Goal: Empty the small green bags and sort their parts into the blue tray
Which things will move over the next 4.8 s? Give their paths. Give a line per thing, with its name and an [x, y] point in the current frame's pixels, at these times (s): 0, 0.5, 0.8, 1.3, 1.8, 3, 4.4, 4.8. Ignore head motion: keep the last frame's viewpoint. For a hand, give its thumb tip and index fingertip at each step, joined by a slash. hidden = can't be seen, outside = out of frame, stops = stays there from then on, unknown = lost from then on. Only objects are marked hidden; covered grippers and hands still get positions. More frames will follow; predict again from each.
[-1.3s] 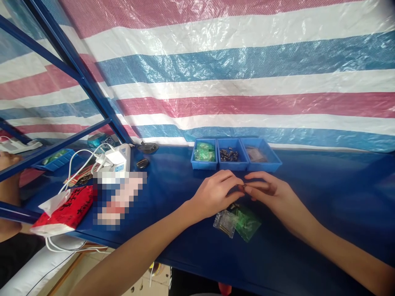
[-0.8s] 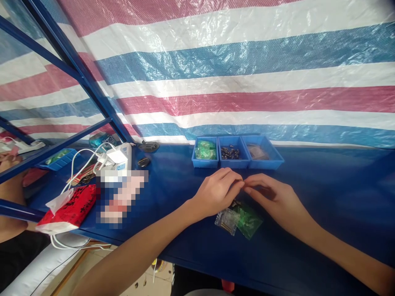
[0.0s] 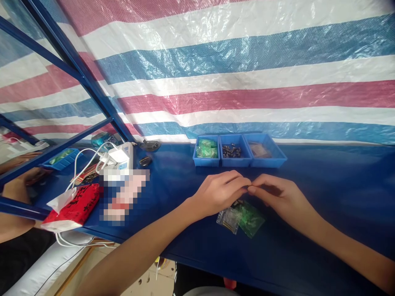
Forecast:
left hand: [245, 190]/[250, 187] [248, 190]/[244, 187] [247, 192]/[239, 186] [237, 178]/[232, 182] [233, 182]/[236, 179] [237, 186]/[233, 188] [231, 186]/[230, 184] [241, 186]/[245, 180]
right hand: [247, 189]/[252, 196] [247, 183]/[241, 192] [243, 185]/[243, 191] [244, 169]/[238, 164] [248, 190]/[239, 186] [245, 191]/[238, 186] [245, 191]/[239, 191] [250, 190]/[241, 189]

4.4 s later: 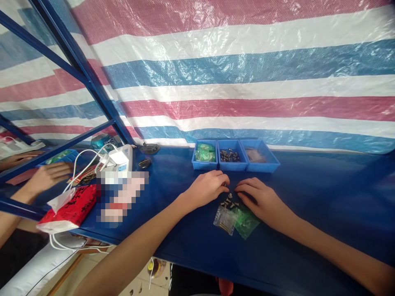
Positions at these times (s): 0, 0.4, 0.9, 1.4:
left hand: [228, 189]/[227, 187] [237, 189]/[241, 183] [241, 188]/[235, 189] [242, 186]/[239, 182]
right hand: [241, 194]/[235, 193] [245, 193]/[237, 192] [244, 193]/[240, 190] [243, 187]/[239, 185]

